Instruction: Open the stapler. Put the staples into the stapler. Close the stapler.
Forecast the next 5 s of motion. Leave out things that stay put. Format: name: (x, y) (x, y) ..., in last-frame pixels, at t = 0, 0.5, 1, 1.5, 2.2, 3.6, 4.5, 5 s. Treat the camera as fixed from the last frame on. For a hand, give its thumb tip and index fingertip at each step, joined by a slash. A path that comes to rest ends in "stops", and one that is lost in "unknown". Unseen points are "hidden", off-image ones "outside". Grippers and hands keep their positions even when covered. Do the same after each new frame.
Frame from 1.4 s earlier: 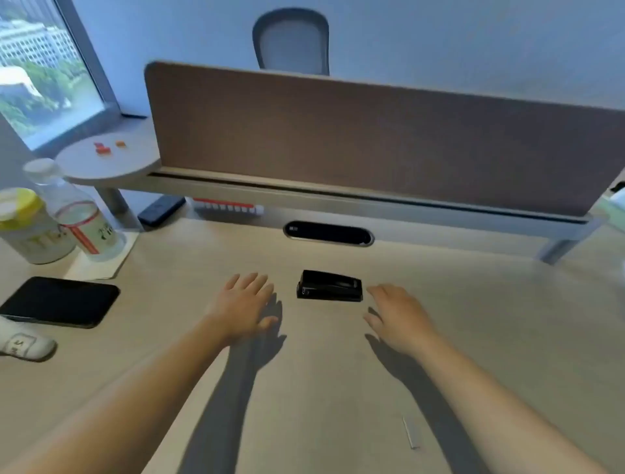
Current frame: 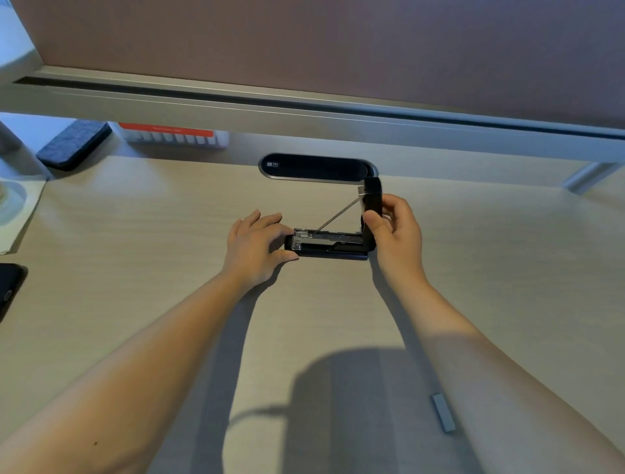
black stapler: (334, 243) (344, 241) (356, 273) (369, 305) (358, 410) (344, 447) (343, 441) (338, 451)
silver strip of staples: (443, 412) (443, 412) (443, 412) (442, 409) (365, 473) outside hidden hidden
left hand: (295, 249)/(292, 228) (295, 251)/(291, 232) (307, 289)/(302, 274) (319, 331)/(310, 305) (308, 438)/(302, 396) outside/(305, 430) (277, 459)/(273, 413) (282, 456)/(279, 409)
right hand: (367, 211)/(367, 195) (423, 224)/(421, 220) (403, 353)/(421, 323) (439, 407)/(449, 397) (373, 472)/(364, 442) outside outside/(447, 428) (356, 470)/(371, 450)

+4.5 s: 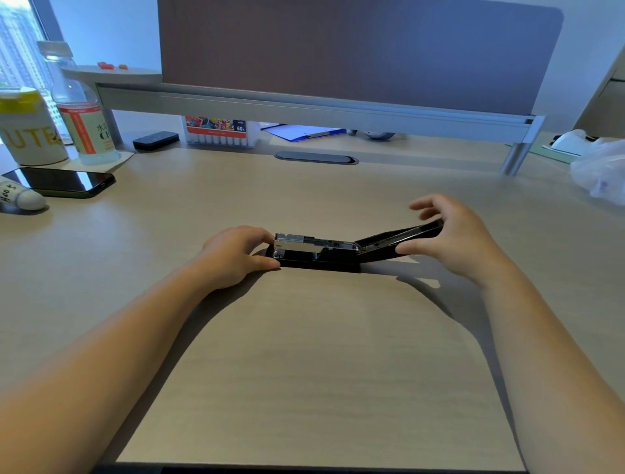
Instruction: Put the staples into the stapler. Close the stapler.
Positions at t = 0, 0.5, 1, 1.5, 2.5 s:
black stapler: (332, 253) (327, 252) (315, 244) (323, 248) (320, 206)
left hand: (281, 258)/(279, 241) (284, 258)/(283, 239) (292, 251)/(287, 225) (286, 259)/(298, 212) (292, 212)/(286, 202)
right hand: (392, 246)/(401, 207) (336, 215)/(343, 184) (314, 250)/(321, 209) (340, 258)/(338, 230) (343, 217)/(346, 201)

